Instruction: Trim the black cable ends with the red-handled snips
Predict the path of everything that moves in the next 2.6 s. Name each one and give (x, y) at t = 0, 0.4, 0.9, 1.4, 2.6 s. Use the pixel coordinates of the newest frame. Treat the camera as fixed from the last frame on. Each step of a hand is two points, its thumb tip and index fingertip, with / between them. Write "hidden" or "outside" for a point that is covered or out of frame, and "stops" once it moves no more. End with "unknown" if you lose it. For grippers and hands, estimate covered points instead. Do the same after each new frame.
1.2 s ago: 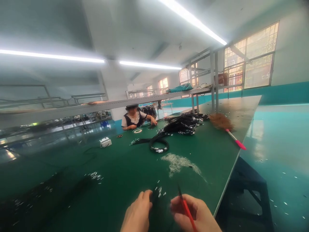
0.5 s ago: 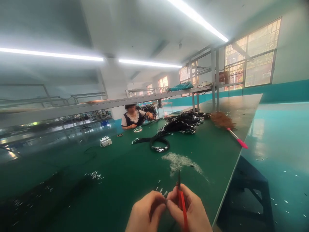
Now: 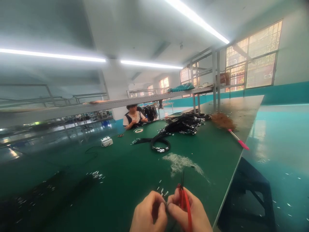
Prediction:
left hand: (161, 202)/(164, 212) (162, 201)/(164, 208) (164, 201)/(166, 208) (164, 201)/(166, 215) (170, 218)/(169, 231)
right hand: (167, 204)/(175, 203) (166, 205)/(171, 203) (167, 205)/(174, 203) (168, 208)/(177, 206) (172, 213)/(173, 203)

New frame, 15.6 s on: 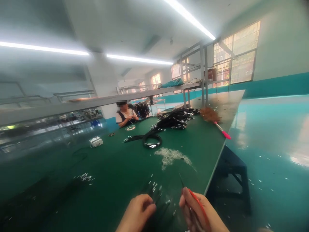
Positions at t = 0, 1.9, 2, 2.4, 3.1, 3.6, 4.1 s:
red-handled snips: (192, 196) hidden hidden hidden (177, 192) (177, 191) (176, 189)

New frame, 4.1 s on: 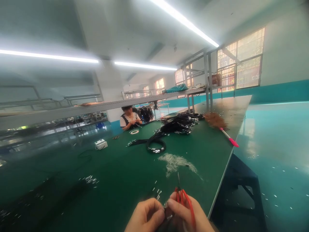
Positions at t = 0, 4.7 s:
red-handled snips: (182, 197) (184, 205)
left hand: (167, 210)/(163, 221) (143, 201)/(148, 203)
right hand: (171, 201)/(170, 202) (170, 210)/(175, 213)

